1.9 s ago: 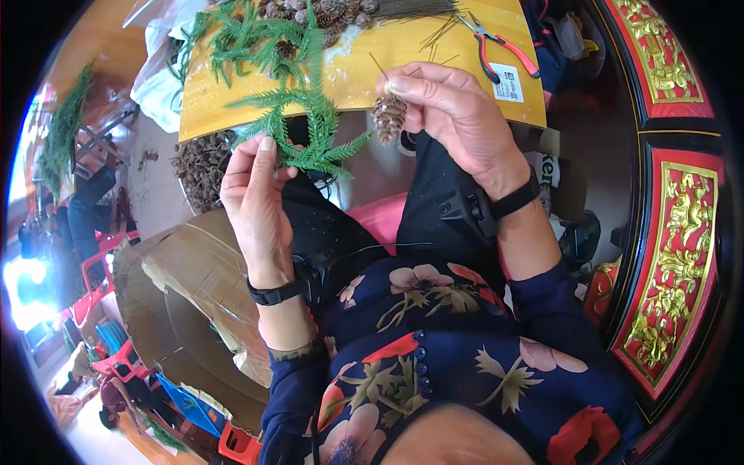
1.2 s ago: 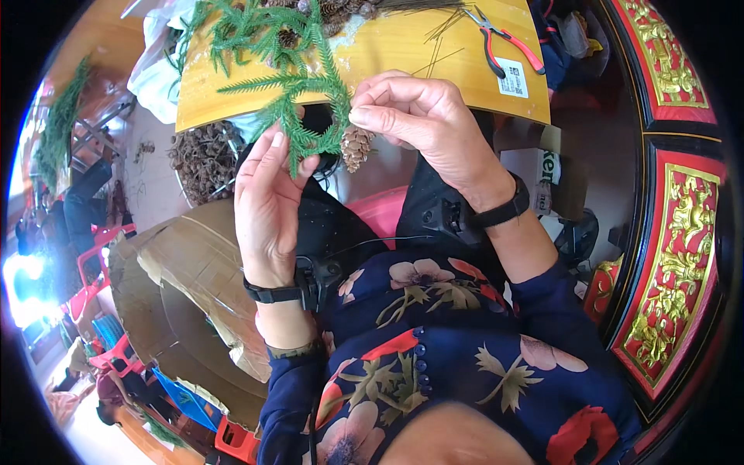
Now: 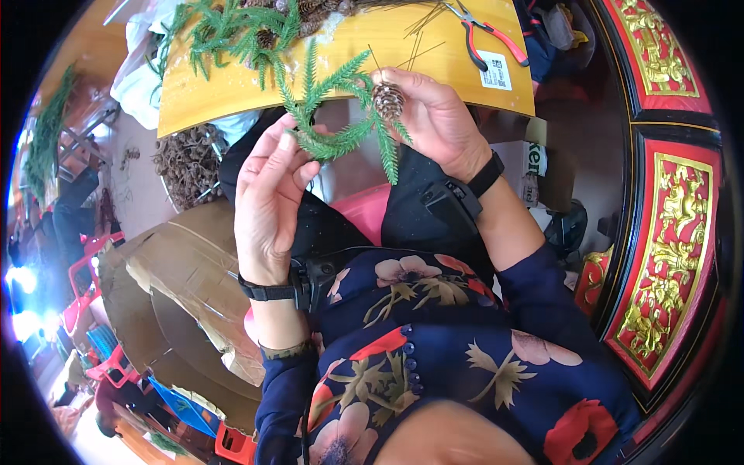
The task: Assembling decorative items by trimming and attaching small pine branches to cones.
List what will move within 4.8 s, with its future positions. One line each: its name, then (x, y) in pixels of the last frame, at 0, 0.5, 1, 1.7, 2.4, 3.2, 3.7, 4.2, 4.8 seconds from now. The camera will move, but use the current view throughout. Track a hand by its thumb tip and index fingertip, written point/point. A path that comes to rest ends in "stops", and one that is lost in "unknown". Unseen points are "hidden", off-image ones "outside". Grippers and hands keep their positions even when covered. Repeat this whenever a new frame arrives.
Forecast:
small green pine wreath: (337, 114) (337, 127) (306, 112) (306, 112) (314, 118) (327, 123) (335, 122) (346, 154) (345, 212)
brown pine cone with wire stem: (387, 101) (376, 113) (378, 134) (357, 141) (337, 148) (336, 140) (338, 154) (340, 166) (325, 204)
left hand: (277, 134)/(294, 115) (300, 148)/(298, 118) (295, 142)/(282, 119) (287, 122)/(285, 118) (286, 129)/(286, 116) (297, 139)/(302, 121) (327, 143)/(317, 127) (323, 152)/(320, 146) (316, 170)/(325, 155)
right hand: (399, 69)/(373, 73) (390, 79)/(365, 84) (382, 96)/(359, 98) (344, 148)/(346, 137) (339, 126)/(342, 123) (332, 150)/(333, 126) (337, 157)/(344, 137) (342, 129)/(334, 112) (329, 149)/(319, 152)

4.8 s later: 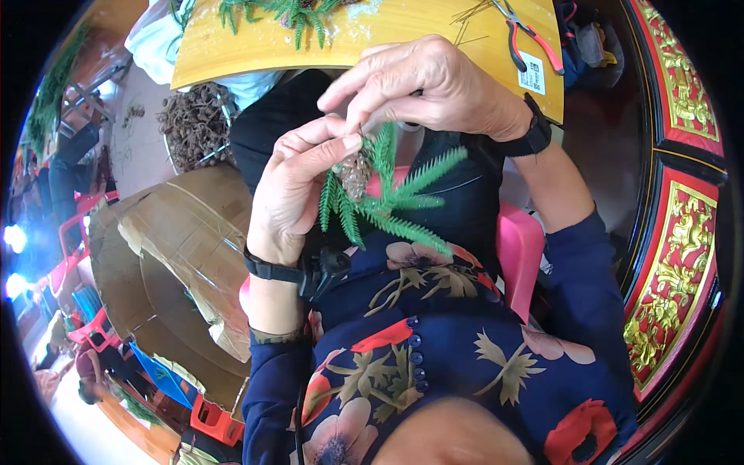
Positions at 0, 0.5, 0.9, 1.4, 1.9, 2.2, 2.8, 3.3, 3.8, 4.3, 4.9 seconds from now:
small green pine wreath: (372, 186) (367, 163) (346, 204) (345, 180) (341, 196) (340, 183) (331, 145) (343, 158) (345, 155) (333, 147) (332, 149)
brown pine cone with wire stem: (353, 174) (364, 168) (325, 188) (341, 172) (320, 177) (323, 173) (328, 156) (332, 143) (331, 141) (321, 137) (312, 138)
red and black pliers: (523, 30) (523, 30) (523, 30) (523, 30) (523, 30) (523, 30) (518, 31) (514, 32) (448, 83) (385, 114) (372, 106)
left hand: (348, 137)/(359, 123) (354, 144)/(360, 139) (334, 149)/(352, 138) (340, 138)/(349, 133) (336, 136)/(347, 137) (330, 131)/(340, 130) (326, 124)/(324, 121) (322, 109)/(325, 99) (320, 106)/(322, 98) (314, 104)/(314, 96) (300, 104)/(310, 99)
right hand: (367, 117)/(357, 118) (371, 125)/(356, 117) (368, 144)/(342, 137) (366, 130)/(357, 121) (361, 124)/(345, 114) (363, 120)/(347, 105) (362, 106)/(362, 90) (507, 53)/(531, 33) (453, 100)/(461, 79) (401, 142)/(402, 116) (380, 133)/(395, 121)

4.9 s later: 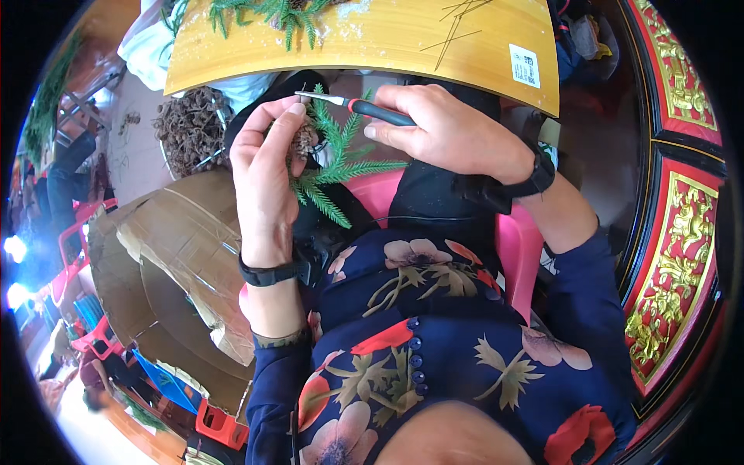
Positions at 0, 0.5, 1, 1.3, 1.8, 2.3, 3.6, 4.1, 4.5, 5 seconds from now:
small green pine wreath: (325, 151) (318, 146) (314, 140) (314, 144) (312, 147) (307, 146) hidden hidden hidden hidden
brown pine cone with wire stem: (303, 142) (292, 134) (290, 140) (289, 144) (286, 151) (290, 135) hidden hidden hidden hidden
red and black pliers: (363, 107) (324, 96) (349, 103) (353, 107) (349, 108) (355, 104) hidden (519, 28) (517, 21) (533, 29)
thin dark wire: (448, 42) (448, 42) (448, 42) (448, 42) (448, 42) (448, 42) (448, 42) (448, 42) (428, 37) (404, 29)
thin dark wire: hidden hidden hidden hidden hidden hidden (469, 31) (469, 31) (436, 29) (417, 40)
left hand: (290, 108)/(300, 102) (286, 110)/(299, 101) (291, 115)/(288, 97) (291, 119)/(291, 98) (286, 121)/(288, 99) (281, 121)/(288, 89) (358, 99)/(341, 63) (416, 92)/(430, 66) (394, 78)/(403, 65) (366, 23)/(368, 27)
right hand: (372, 134)/(387, 121) (371, 88)/(371, 68) (384, 130)/(366, 114) (386, 137)/(366, 119) (387, 132)/(373, 108) (391, 123)/(370, 101) outside (506, 45)/(535, 27) (498, 35)/(524, 14) (449, 33)/(460, 13)

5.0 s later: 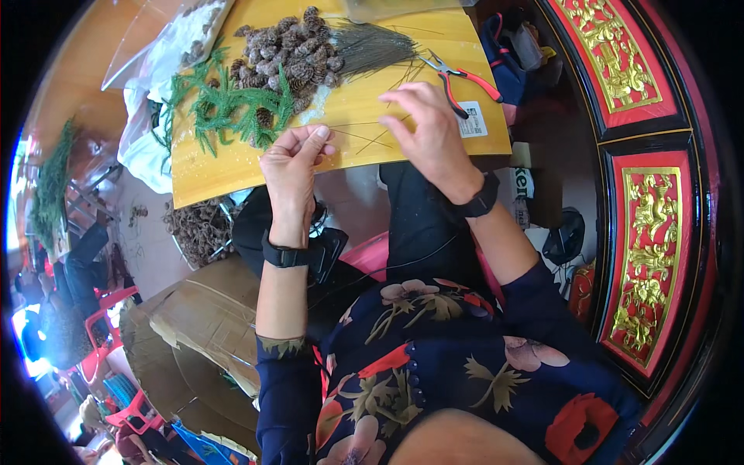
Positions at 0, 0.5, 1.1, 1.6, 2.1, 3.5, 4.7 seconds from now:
thin dark wire: (352, 123) (352, 92) (331, 131) (309, 175) (300, 182) (302, 193) (291, 198)
brown pine cone: hidden hidden hidden (289, 170) (280, 184) (285, 197) (303, 208)
left hand: (322, 129)/(325, 130) (314, 106)/(317, 103) (292, 78)/(286, 67) (286, 182)/(283, 162) (277, 197)/(266, 171) (264, 205)/(278, 179) (281, 206)/(299, 189)
right hand: (387, 116)/(390, 95) (386, 100)/(387, 97) (398, 105)/(392, 96) (332, 172)/(331, 167) (322, 187)/(321, 179) (322, 191)/(324, 190) (330, 187)/(327, 184)

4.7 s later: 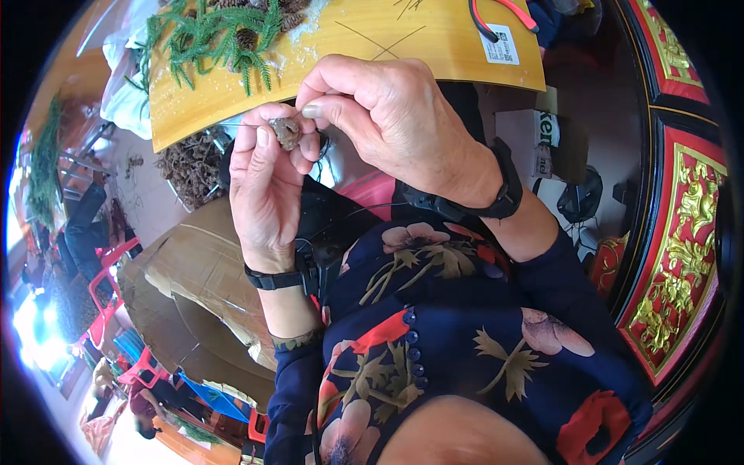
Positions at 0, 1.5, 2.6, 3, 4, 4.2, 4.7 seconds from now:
thin dark wire: (270, 121) (297, 95) (303, 92) (305, 91) hidden hidden (327, 91)
brown pine cone: (285, 133) (300, 136) (291, 132) (296, 136) (287, 131) (298, 133) (308, 120)
left hand: (256, 132)/(281, 109) (291, 126)/(305, 121) (276, 128)/(292, 127) (297, 133)/(299, 122) (296, 130)/(304, 124) (307, 124)/(305, 115) (235, 39)/(215, 44)
right hand: (319, 104)/(315, 101) (299, 115)/(302, 116) (308, 112)/(307, 102) (317, 113)/(318, 104) (308, 111)/(309, 100) (317, 105)/(321, 105) (329, 101)/(332, 107)

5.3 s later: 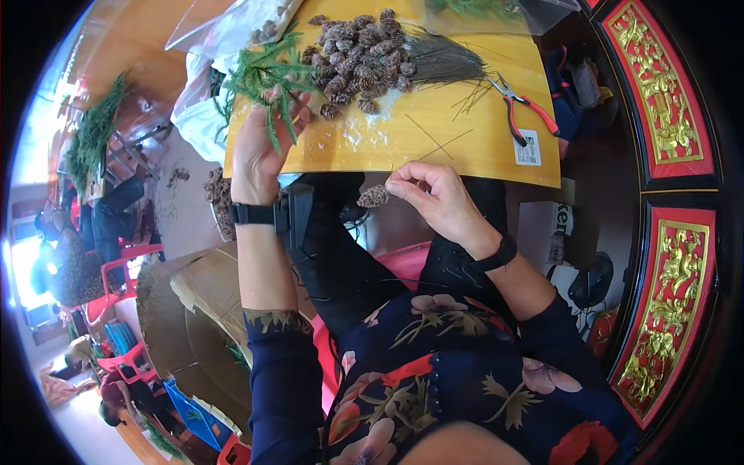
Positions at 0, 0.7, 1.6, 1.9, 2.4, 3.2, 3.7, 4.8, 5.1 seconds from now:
brown pine cone: (373, 196) (355, 197) (384, 176) (390, 169) (388, 193) (362, 233) (361, 219) (384, 217) (390, 213)
small green pine wreath: (272, 84) (326, 162) (348, 167) (349, 182) (352, 169) (353, 165) (349, 164) (365, 181) (371, 181)
left hand: (274, 89)/(289, 81) (337, 151)/(349, 129) (326, 175)/(322, 140) (330, 180)/(318, 149) (337, 175)/(329, 154) (347, 188)/(334, 161) (343, 183)/(329, 157) (352, 190)/(339, 164) (356, 193)/(344, 167)
right hand: (392, 186)/(393, 189) (374, 180)/(371, 185) (401, 164)/(391, 166) (408, 166)/(392, 172) (412, 169)/(415, 174) (370, 208)/(372, 204) (374, 199)/(373, 185) (392, 197)/(396, 198) (396, 194)/(400, 193)

